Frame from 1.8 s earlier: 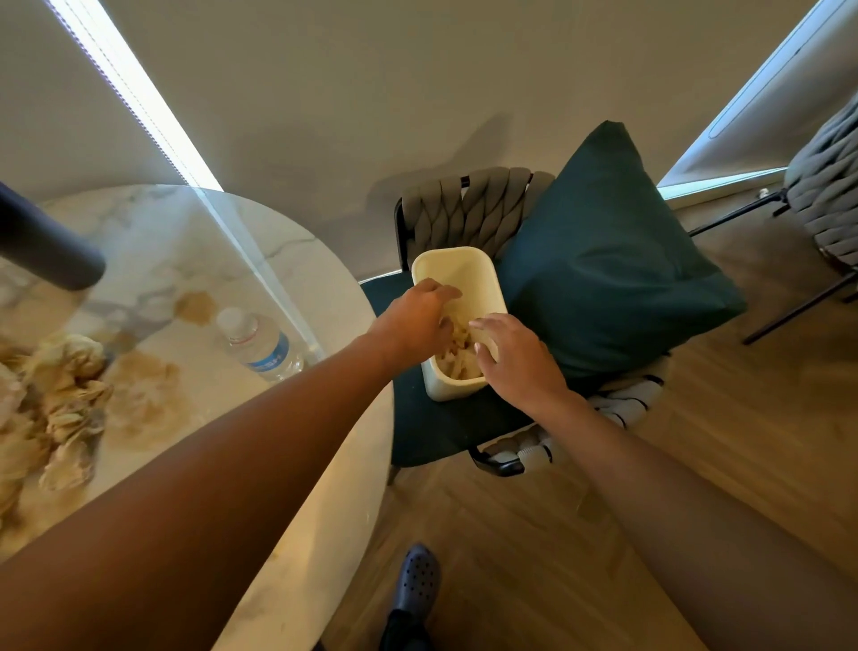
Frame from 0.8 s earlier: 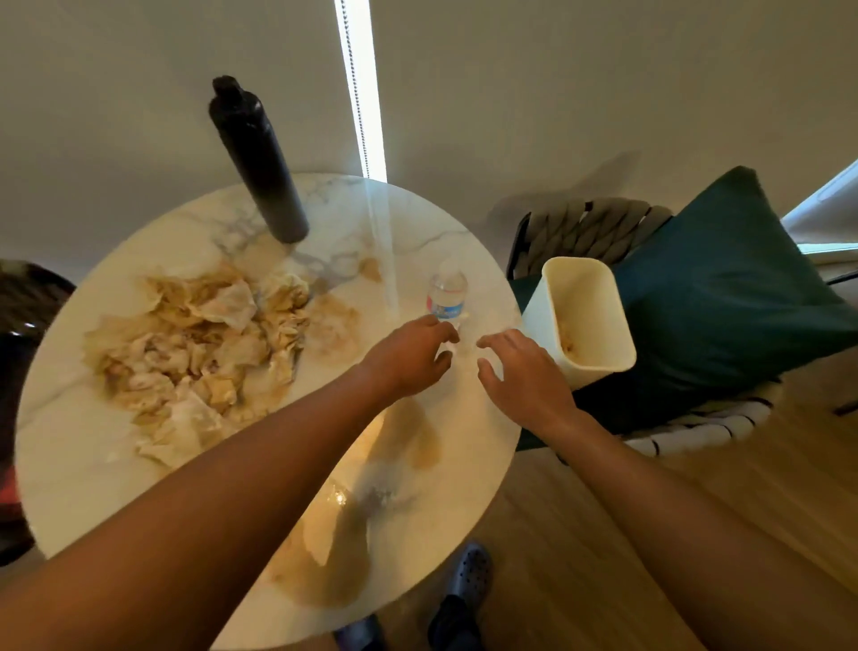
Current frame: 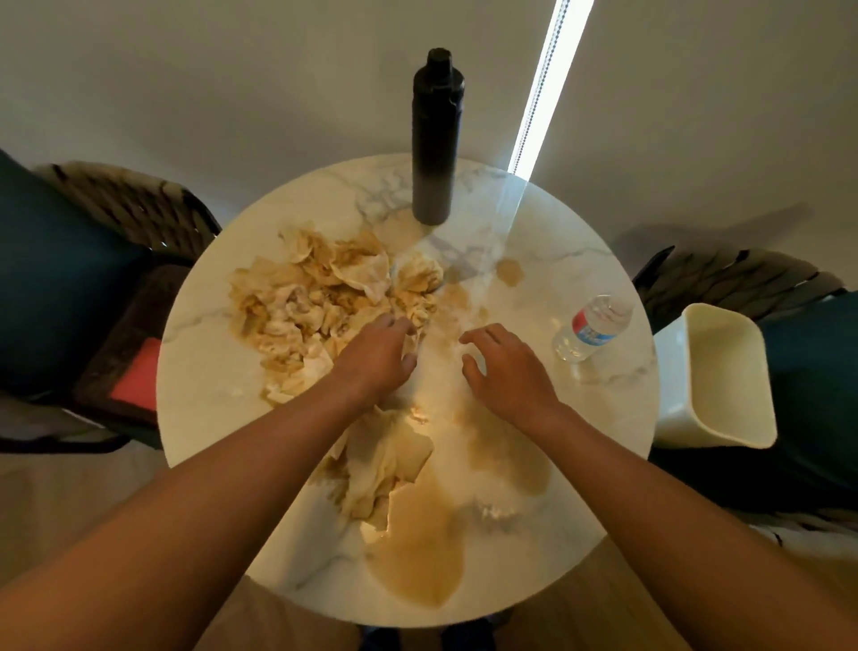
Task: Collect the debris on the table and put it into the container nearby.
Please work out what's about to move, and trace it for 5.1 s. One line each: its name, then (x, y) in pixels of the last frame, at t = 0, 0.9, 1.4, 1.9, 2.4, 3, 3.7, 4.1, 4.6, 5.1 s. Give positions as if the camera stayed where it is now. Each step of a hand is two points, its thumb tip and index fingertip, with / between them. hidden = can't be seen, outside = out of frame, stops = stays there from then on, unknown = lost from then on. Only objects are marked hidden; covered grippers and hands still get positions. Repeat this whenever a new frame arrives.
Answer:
small stained tissue scrap: hidden (394, 342) (419, 340) (525, 364) (675, 410) (751, 390) (755, 383) hidden hidden hidden
small crumpled brown tissue: (418, 309) (418, 322) (465, 339) (563, 386) (708, 442) (784, 441) hidden hidden hidden hidden
left hand: (416, 354)/(413, 331) (388, 346)/(390, 340) (417, 341)/(416, 330) (526, 367)/(518, 357) (679, 410)/(670, 392) (759, 390)/(749, 379) (760, 364)/(749, 347) (718, 382)/(714, 368) (578, 379)/(575, 366) (450, 343)/(448, 335)
right hand: (468, 360)/(464, 343) (425, 327)/(417, 316) (469, 343)/(467, 334) (567, 394)/(568, 383) (718, 451)/(718, 439) (805, 451)/(803, 437) (787, 398)/(784, 380) (753, 395)/(749, 380) (626, 387)/(627, 369) (510, 353)/(509, 337)

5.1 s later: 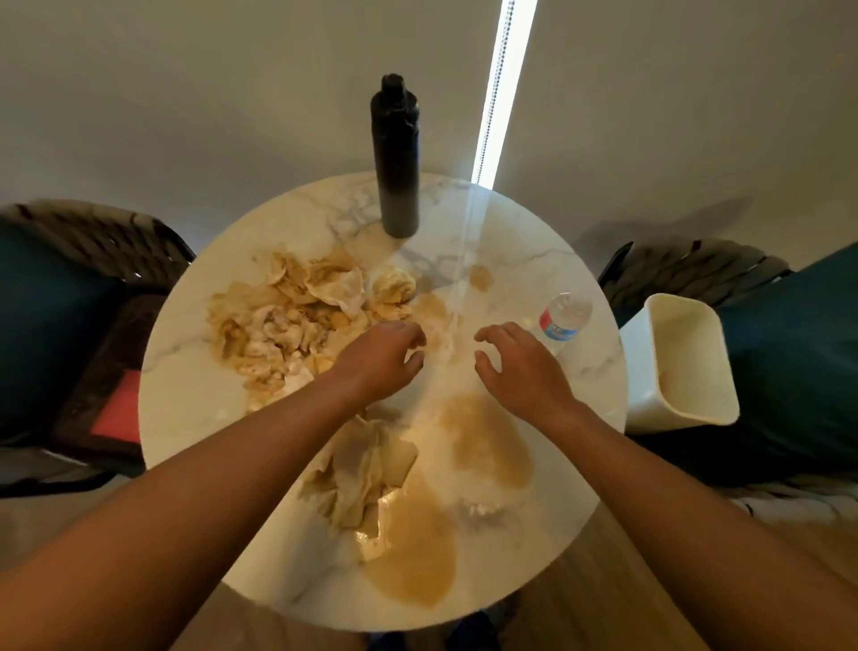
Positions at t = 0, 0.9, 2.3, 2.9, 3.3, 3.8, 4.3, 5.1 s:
balled-up stained tissue: (393, 287) (387, 285) (464, 340) (590, 404) (690, 422) (764, 378) (722, 390) hidden
left hand: (423, 350)/(421, 342) (376, 312)/(375, 305) (423, 335)/(422, 322) (554, 393)/(552, 375) (644, 406)/(643, 387) (704, 355)/(710, 340) (712, 335)/(731, 314) (682, 385)/(674, 364)
right hand: (480, 354)/(479, 340) (394, 289)/(388, 260) (465, 348)/(464, 326) (589, 407)/(593, 384) (693, 431)/(700, 403) (771, 390)/(800, 386) (748, 366)/(747, 355) (700, 390)/(704, 368)

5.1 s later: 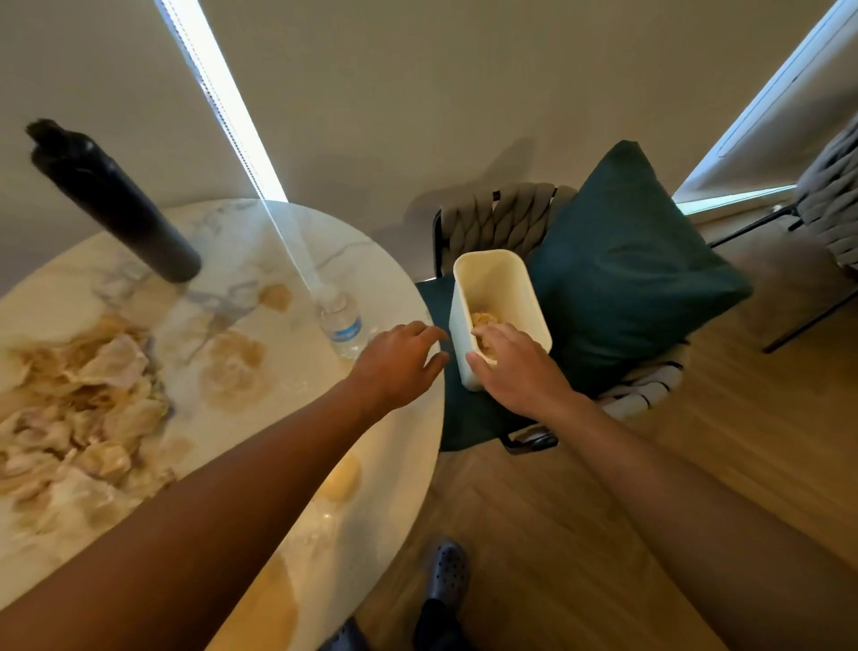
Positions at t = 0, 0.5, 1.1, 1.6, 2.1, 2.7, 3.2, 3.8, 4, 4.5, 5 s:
flat soggy tissue sheet: (205, 533) (205, 533) (205, 533) (187, 544) (201, 531) (221, 504) (238, 484) (286, 437) (326, 411) (441, 383) (517, 339)
left hand: (450, 351)/(447, 331) (284, 435)/(288, 410) (114, 531)/(122, 507) (111, 567)/(122, 542) (107, 561)/(122, 536) (132, 541)/(139, 509) (148, 497)/(159, 467) (196, 450)/(208, 439) (247, 429)/(258, 421) (387, 391)/(394, 381) (484, 326)/(489, 317)
right hand: (468, 350)/(476, 325) (353, 432)/(357, 398) (206, 531)/(207, 491) (146, 605)/(164, 558) (182, 535)/(165, 532) (203, 530)/(207, 511) (225, 485)/(213, 485) (285, 454)/(276, 439) (326, 434)/(315, 418) (450, 393)/(443, 374) (536, 335)/(530, 315)

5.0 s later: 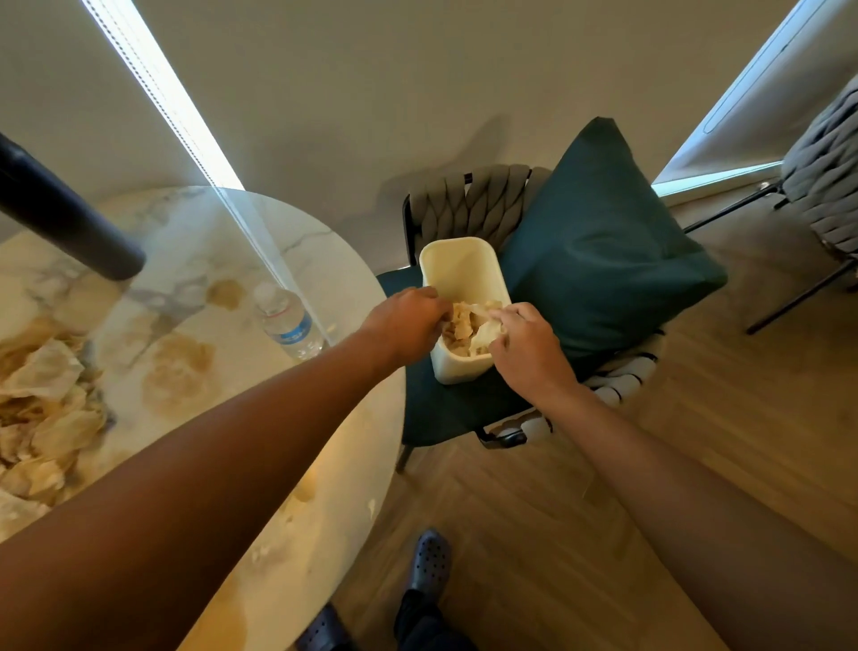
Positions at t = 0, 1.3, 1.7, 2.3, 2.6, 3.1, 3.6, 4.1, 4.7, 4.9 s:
soggy brown tissue wad: (82, 625) (82, 625) (82, 625) (82, 625) (82, 625) (80, 628) (71, 587) (84, 557) (103, 509) (124, 488)
torn wet tissue scrap: hidden hidden hidden (36, 590) (36, 590) (14, 626) (21, 595) (26, 575) (85, 521) (124, 504)
left hand: (445, 321)/(452, 311) (380, 361)/(382, 341) (258, 435)/(264, 411) (4, 580)/(13, 549) outside outside outside/(4, 585) (4, 596)/(13, 563) (76, 543)/(80, 499) (68, 537)/(85, 510)
right hand: (500, 330)/(495, 308) (392, 361)/(401, 333) (275, 436)/(284, 396) (103, 568)/(104, 525) (50, 638)/(64, 596) (76, 607)/(63, 594) (70, 567)/(81, 572) (98, 553)/(92, 555) (101, 518)/(111, 508) (127, 506)/(114, 477)

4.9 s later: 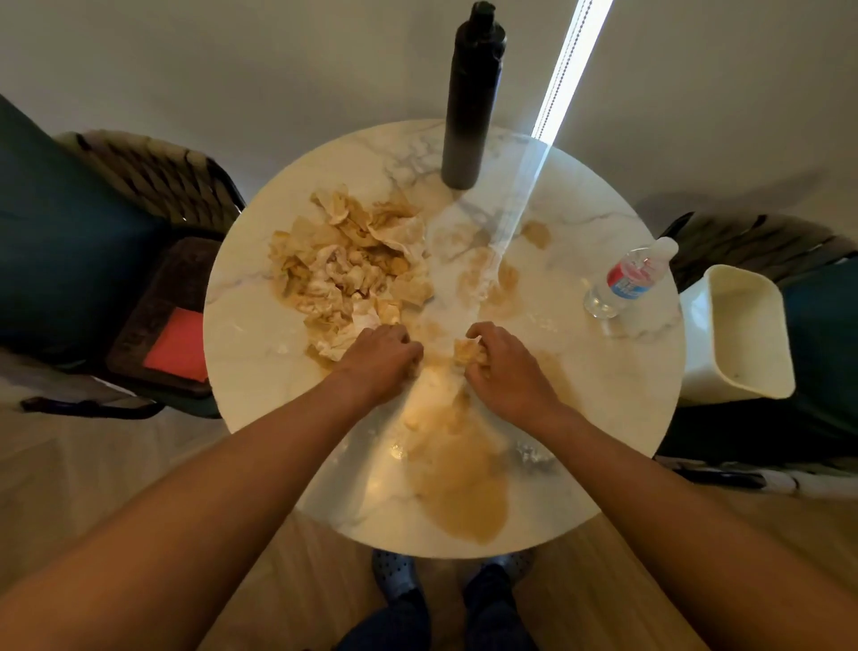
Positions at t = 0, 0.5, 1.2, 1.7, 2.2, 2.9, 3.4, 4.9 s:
soggy brown tissue wad: (469, 352) (514, 354) (735, 380) (807, 364) hidden hidden hidden hidden
torn wet tissue scrap: (451, 364) (540, 367) (676, 372) (764, 336) hidden hidden hidden hidden
crumpled whitish tissue: (355, 323) (355, 323) (355, 323) (355, 323) (355, 323) (355, 323) (355, 323) (367, 337)
left hand: (405, 368)/(418, 355) (472, 350)/(477, 340) (684, 371)/(692, 360) (766, 347)/(780, 332) (788, 333)/(802, 312) (739, 350)/(742, 325) (560, 349)/(563, 326) (324, 346)/(328, 327)
right hand: (473, 366)/(468, 340) (522, 367)/(520, 356) (752, 390)/(741, 380) (834, 378)/(814, 364) (798, 359)/(796, 340) (745, 363)/(756, 340) (585, 357)/(597, 325) (390, 353)/(387, 350)

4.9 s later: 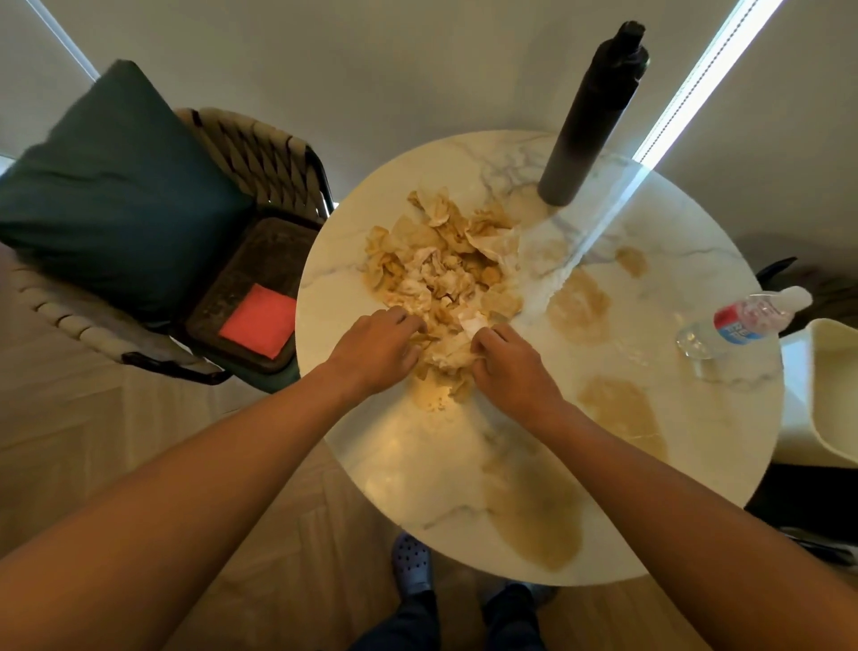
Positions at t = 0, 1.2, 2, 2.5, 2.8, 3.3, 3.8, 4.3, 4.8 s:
crumpled whitish tissue: (459, 344) (532, 344) (712, 407) (857, 443) outside outside (837, 425) (837, 425) hidden
left hand: (418, 347)/(423, 328) (478, 340)/(487, 326) (680, 386)/(693, 374) (831, 422)/(837, 412) outside outside outside (770, 392)/(769, 377) (551, 346)/(551, 331)
right hand: (482, 363)/(480, 359) (555, 359)/(553, 353) (778, 429)/(762, 412) outside outside outside outside (804, 400)/(799, 383) (624, 364)/(622, 348)

